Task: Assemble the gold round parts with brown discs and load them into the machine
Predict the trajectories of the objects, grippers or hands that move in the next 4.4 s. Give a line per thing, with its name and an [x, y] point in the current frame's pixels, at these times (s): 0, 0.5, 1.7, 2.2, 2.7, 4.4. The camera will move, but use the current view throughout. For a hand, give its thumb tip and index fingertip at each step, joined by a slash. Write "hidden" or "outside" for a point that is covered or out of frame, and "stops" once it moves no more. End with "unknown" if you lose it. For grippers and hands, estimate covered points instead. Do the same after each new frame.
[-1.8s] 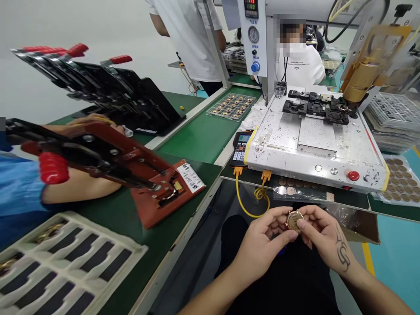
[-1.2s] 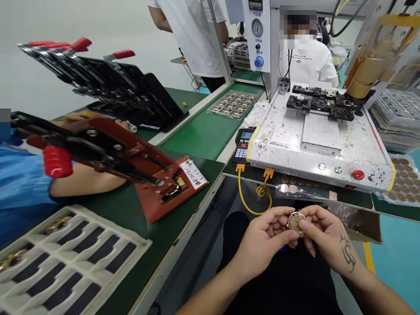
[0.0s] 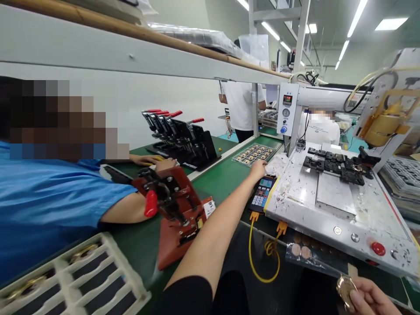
gold round part with brown disc: [338, 283] [355, 269] [316, 285] [320, 284] [317, 287] hidden
white cloth: [276, 164] [272, 157] outside [286, 271] outside [279, 164]
left hand: [272, 163]/[269, 160] [268, 147]/[267, 145] [311, 292]/[307, 299] [283, 258]/[285, 255] [288, 277]/[279, 285] [277, 160]/[275, 158]

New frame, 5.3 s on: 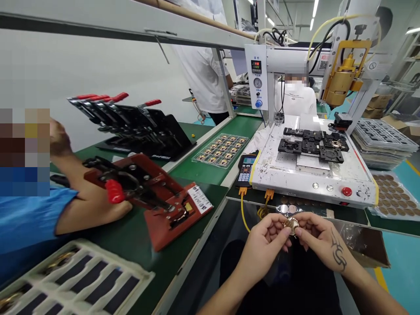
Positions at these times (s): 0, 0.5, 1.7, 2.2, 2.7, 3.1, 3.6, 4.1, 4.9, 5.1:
gold round part with brown disc: [293, 226] [287, 230] [249, 236] [213, 219] [180, 212] [158, 226] [160, 233] stops
gold round part with brown disc: [179, 217] [179, 217] [179, 217] [179, 217] [172, 218] outside outside outside outside outside
red-handled press lever: [115, 191] [115, 191] [122, 167] [78, 143] [78, 143] [78, 143] outside [58, 193] [104, 202] [104, 202]
left hand: [293, 228]/[289, 225] [286, 228]/[285, 232] [118, 157]/[101, 193] [148, 228]/[140, 232] [176, 226]/[170, 225] outside outside unknown
right hand: [294, 228]/[289, 221] [289, 225]/[283, 220] [258, 234]/[252, 216] [223, 221]/[220, 208] [189, 214]/[188, 209] [175, 224]/[177, 217] outside [104, 229]/[71, 229] outside outside

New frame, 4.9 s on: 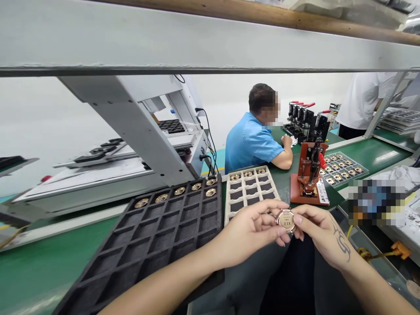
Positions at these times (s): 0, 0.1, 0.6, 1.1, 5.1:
gold round part with brown disc: [286, 220] [288, 220] [229, 197] [194, 198] [193, 199]
clear tray of gold parts: [341, 168] [341, 168] [341, 168] [341, 168] [329, 271]
left hand: [290, 234]/[291, 211] [290, 231]/[290, 206] [229, 198]/[229, 198] [200, 199]/[197, 204] [257, 210]/[256, 212]
right hand: [292, 217]/[285, 219] [295, 217]/[286, 219] [301, 240]/[298, 231] [326, 254]/[321, 246] [407, 308]/[370, 280]

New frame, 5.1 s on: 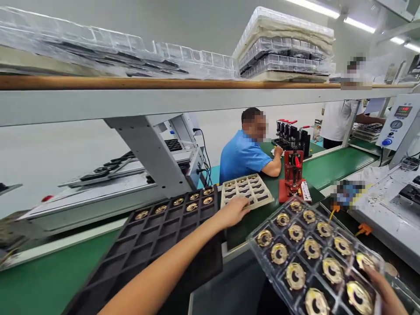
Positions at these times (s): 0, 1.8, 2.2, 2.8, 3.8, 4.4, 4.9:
gold round part: [253, 178] [255, 180] [281, 183] outside outside outside outside
left hand: [248, 210]/[247, 211] [260, 179]/[257, 176] [281, 181]/[279, 180] [405, 240]/[404, 247] outside outside outside

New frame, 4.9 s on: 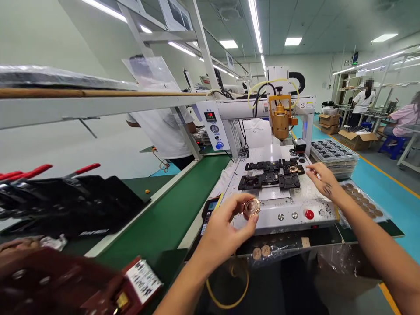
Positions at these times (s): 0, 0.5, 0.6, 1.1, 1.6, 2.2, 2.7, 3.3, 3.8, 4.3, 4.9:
gold round part: [252, 207] [258, 274] [261, 263] [262, 268] [268, 260] [253, 289] [252, 299] [254, 302] [257, 298] [248, 296] [224, 303]
brown disc: [266, 251] hidden hidden hidden [285, 254] [264, 281] [253, 295] [241, 306] [247, 300] [240, 298] [213, 313]
left hand: [253, 215]/[253, 202] [260, 285]/[262, 266] [265, 278]/[266, 262] [264, 281]/[268, 267] [272, 270]/[273, 257] [252, 290]/[260, 272] [247, 299]/[258, 279] [246, 307]/[258, 283] [255, 310]/[260, 286] [244, 305]/[245, 291] outside/[200, 304]
right hand: [306, 175]/[305, 176] [284, 251]/[278, 253] [273, 253]/[266, 255] [274, 265]/[269, 267] [293, 253]/[292, 252] [278, 271]/[285, 280] [269, 283]/[278, 296] [258, 293]/[267, 306] [261, 296]/[268, 303] [247, 295]/[254, 300] [230, 313]/[217, 299]

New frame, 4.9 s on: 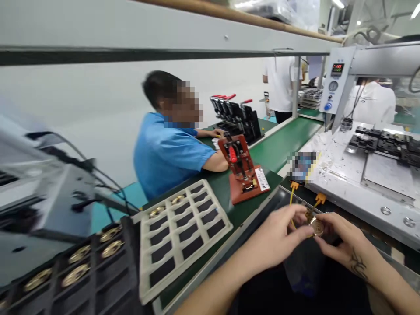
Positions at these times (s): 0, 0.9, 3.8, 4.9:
gold round part: [316, 227] [270, 185] [236, 190] hidden
gold round part: [178, 199] [178, 199] [225, 185] outside
brown disc: [316, 227] [270, 185] [236, 189] hidden
left hand: [310, 223]/[310, 214] [233, 178]/[231, 181] [217, 188]/[215, 189] outside
right hand: [317, 236]/[311, 220] [266, 191]/[264, 183] [317, 210]/[303, 213] outside

